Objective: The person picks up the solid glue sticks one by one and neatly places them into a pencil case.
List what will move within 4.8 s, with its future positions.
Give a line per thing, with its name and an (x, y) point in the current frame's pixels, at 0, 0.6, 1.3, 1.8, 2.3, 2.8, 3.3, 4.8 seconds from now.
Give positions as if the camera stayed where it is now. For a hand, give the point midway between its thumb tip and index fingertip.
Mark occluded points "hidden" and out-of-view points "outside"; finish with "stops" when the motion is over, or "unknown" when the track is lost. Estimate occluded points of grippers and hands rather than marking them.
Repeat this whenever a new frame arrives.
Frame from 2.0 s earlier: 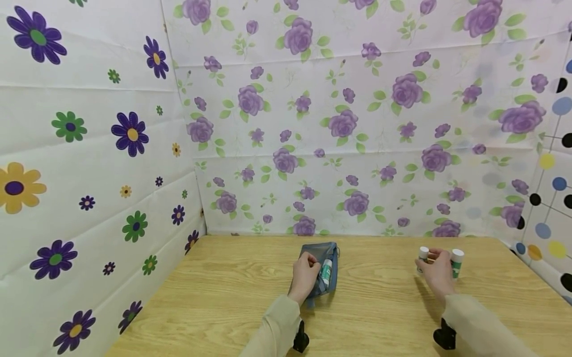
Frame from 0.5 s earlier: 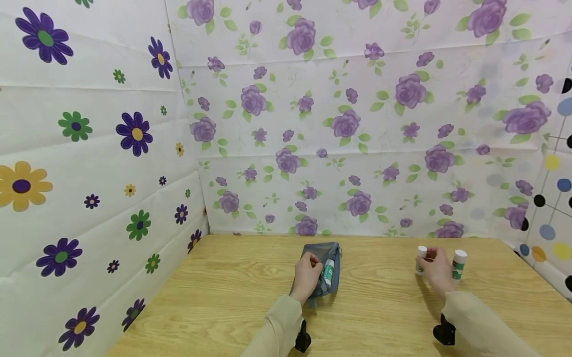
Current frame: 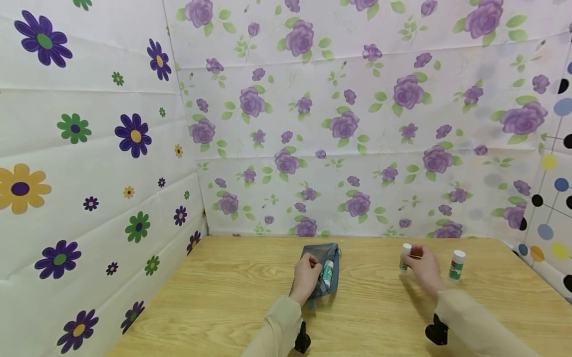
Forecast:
slim green and white glue stick: (405, 257) (396, 256) (388, 259) (384, 262) (377, 262) (370, 264) (361, 266) (346, 270)
right hand: (400, 250) (390, 248) (383, 248) (379, 250) (374, 251) (366, 252) (357, 255) (342, 260)

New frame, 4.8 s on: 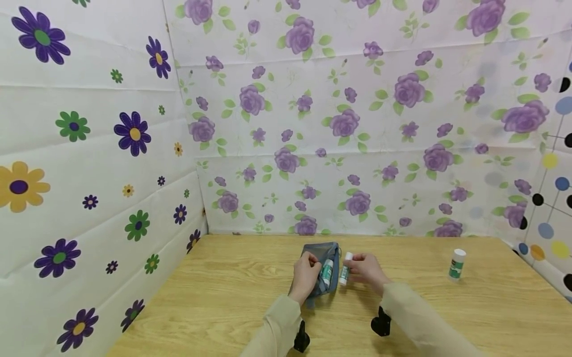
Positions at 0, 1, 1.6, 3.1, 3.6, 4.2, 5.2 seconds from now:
slim green and white glue stick: (346, 269) (335, 272) (335, 273) hidden hidden hidden hidden
right hand: (342, 259) (332, 262) (332, 263) (345, 265) (364, 264) (371, 258) (402, 266)

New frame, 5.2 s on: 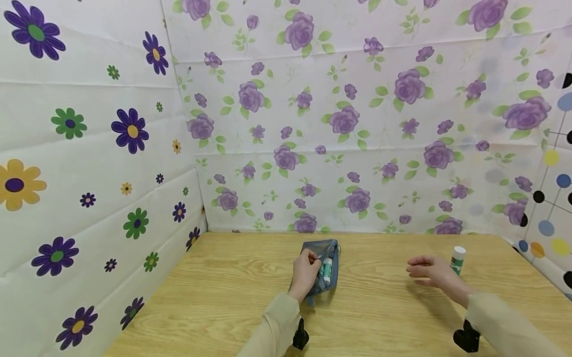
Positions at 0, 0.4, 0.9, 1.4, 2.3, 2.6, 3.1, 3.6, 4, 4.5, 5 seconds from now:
thick green and white glue stick: (458, 261) (458, 261) (458, 261) (458, 261) (458, 261) (458, 261) (458, 261) (457, 262) (457, 261) (453, 262) (440, 260)
right hand: (402, 264) (418, 271) (431, 275) (443, 275) (461, 261) (460, 259) (453, 255) (450, 254) (449, 255) (445, 253) (433, 250)

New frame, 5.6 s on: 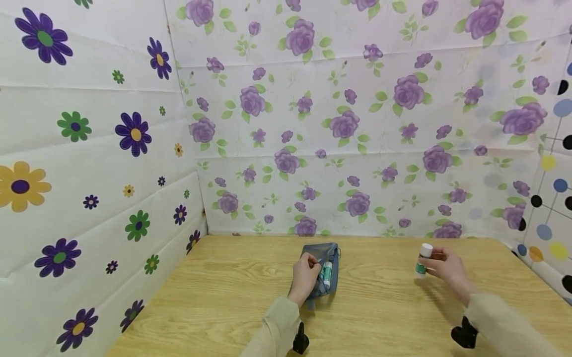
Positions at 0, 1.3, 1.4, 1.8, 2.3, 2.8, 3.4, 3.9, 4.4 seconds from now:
thick green and white glue stick: (424, 260) (402, 259) (398, 258) (391, 259) (381, 261) (372, 261) (362, 265) (353, 267) (343, 269)
right hand: (416, 250) (395, 248) (392, 248) (386, 248) (377, 249) (368, 250) (357, 253) (348, 256) (339, 258)

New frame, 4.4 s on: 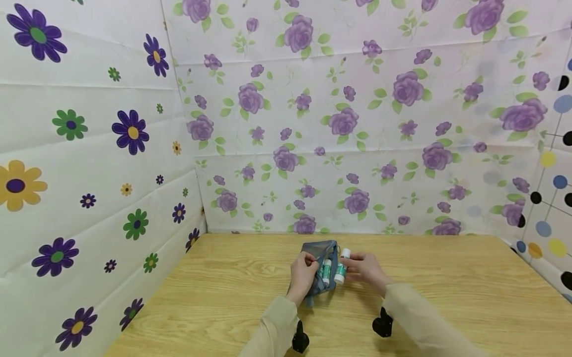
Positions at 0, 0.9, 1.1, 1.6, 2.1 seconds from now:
right hand: (338, 256) (331, 262) stops

